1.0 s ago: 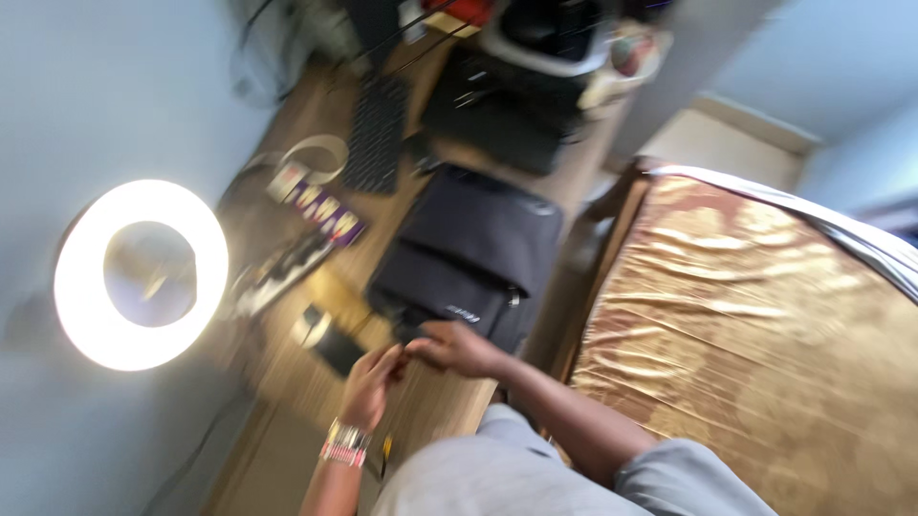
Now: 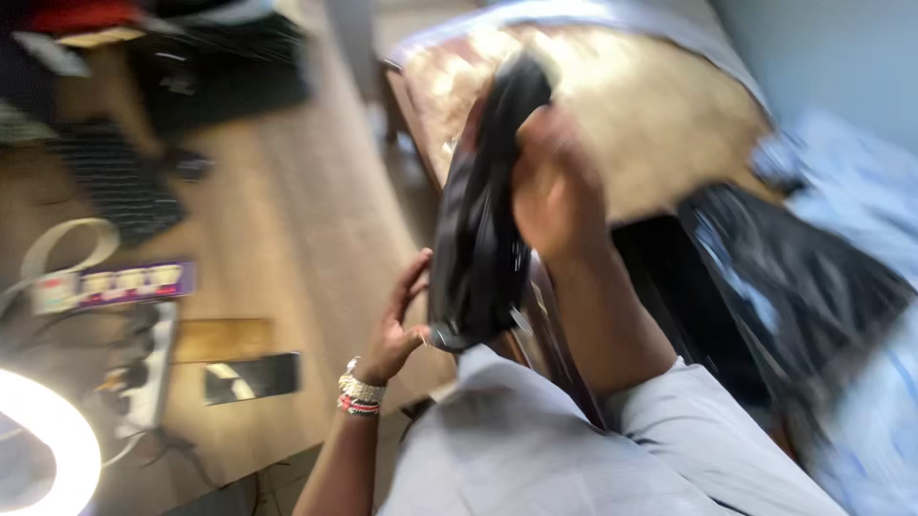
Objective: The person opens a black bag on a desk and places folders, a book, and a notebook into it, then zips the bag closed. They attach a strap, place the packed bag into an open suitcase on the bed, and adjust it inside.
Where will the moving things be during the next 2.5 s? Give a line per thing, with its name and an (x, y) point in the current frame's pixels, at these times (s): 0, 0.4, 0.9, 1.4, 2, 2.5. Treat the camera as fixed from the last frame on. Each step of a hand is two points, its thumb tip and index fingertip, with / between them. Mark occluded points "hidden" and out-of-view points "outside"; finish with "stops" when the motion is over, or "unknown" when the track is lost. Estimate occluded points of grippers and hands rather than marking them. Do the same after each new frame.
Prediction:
black laptop bag: (485, 208) (582, 231) (644, 185) (688, 338) (700, 256) (707, 266)
left hand: (435, 339)/(413, 259) (509, 348)/(487, 294) (548, 269)/(544, 255) (666, 299)/(654, 292) (693, 212)/(665, 205) (690, 219)/(666, 205)
right hand: (526, 147)/(488, 116) (697, 363)/(666, 218) outside/(866, 173) (810, 387)/(753, 356) (757, 307)/(744, 299) (741, 310)/(742, 309)

